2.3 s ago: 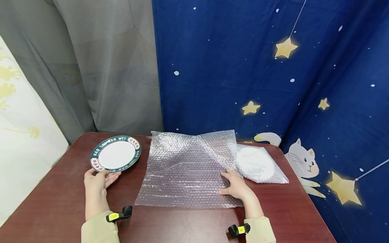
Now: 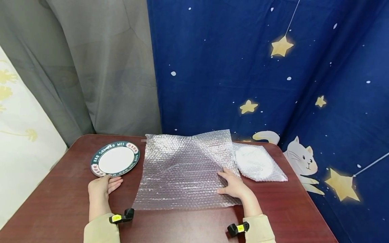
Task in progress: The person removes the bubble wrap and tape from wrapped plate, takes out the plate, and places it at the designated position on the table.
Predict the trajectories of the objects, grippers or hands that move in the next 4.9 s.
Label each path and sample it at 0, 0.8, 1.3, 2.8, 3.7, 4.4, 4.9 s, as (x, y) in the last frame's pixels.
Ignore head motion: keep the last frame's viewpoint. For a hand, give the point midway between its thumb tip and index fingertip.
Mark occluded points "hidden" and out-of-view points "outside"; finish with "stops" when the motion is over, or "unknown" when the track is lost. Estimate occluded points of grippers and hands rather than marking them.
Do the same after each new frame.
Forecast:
left hand: (107, 175) (119, 177) (131, 172) (196, 163) (218, 165) (228, 167) (231, 167)
right hand: (214, 182) (215, 182) (220, 181) (253, 158) (269, 154) (272, 156) (272, 157)

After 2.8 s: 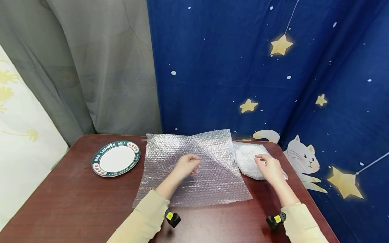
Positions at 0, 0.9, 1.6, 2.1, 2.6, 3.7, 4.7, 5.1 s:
left hand: (196, 161) (218, 164) (228, 166) (231, 166) (234, 167) (242, 172) stops
right hand: (253, 157) (269, 153) (272, 155) (272, 156) (273, 158) (271, 162) (272, 164) (274, 165)

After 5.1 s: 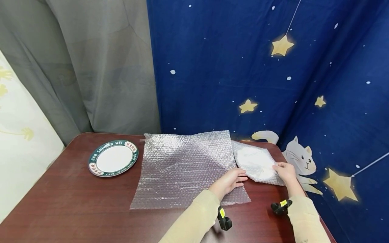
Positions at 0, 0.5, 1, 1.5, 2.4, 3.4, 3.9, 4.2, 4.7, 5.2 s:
bubble-wrapped plate: (256, 163) (256, 163) (255, 161) (256, 162) (254, 162) (243, 161) (232, 160) (225, 159) (211, 159) (202, 162)
left hand: (243, 173) (242, 170) (240, 169) (239, 168) (238, 169) (221, 171) (210, 169) (203, 168) (189, 167) (180, 171)
right hand: (273, 166) (274, 166) (272, 166) (273, 166) (273, 168) (260, 166) (249, 166) (242, 165) (228, 166) (219, 168)

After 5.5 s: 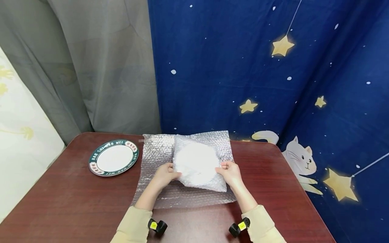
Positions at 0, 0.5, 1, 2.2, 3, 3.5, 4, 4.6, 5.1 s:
right hand: (215, 168) (211, 168) (208, 168) (208, 169) (207, 164) (194, 159) (181, 159) (173, 160) (172, 162)

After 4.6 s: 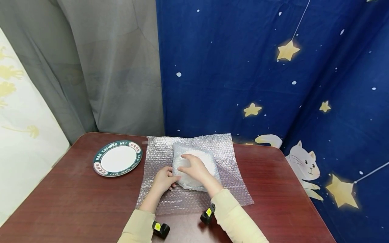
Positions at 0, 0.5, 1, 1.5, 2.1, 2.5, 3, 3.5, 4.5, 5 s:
right hand: (176, 162) (175, 164) (175, 164) (175, 167) (175, 169) (176, 169) (177, 166) (180, 163) (196, 170) (201, 171)

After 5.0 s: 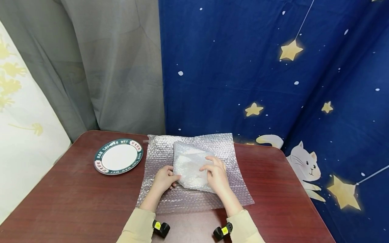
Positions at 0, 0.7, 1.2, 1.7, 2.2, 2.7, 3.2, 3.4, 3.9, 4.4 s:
left hand: (173, 172) (173, 172) (173, 172) (173, 171) (173, 171) (175, 169) (181, 171) (180, 171) (175, 168) (169, 165)
right hand: (201, 171) (214, 168) (221, 169) (225, 170) (227, 173) (230, 174) (224, 176) (221, 179) stops

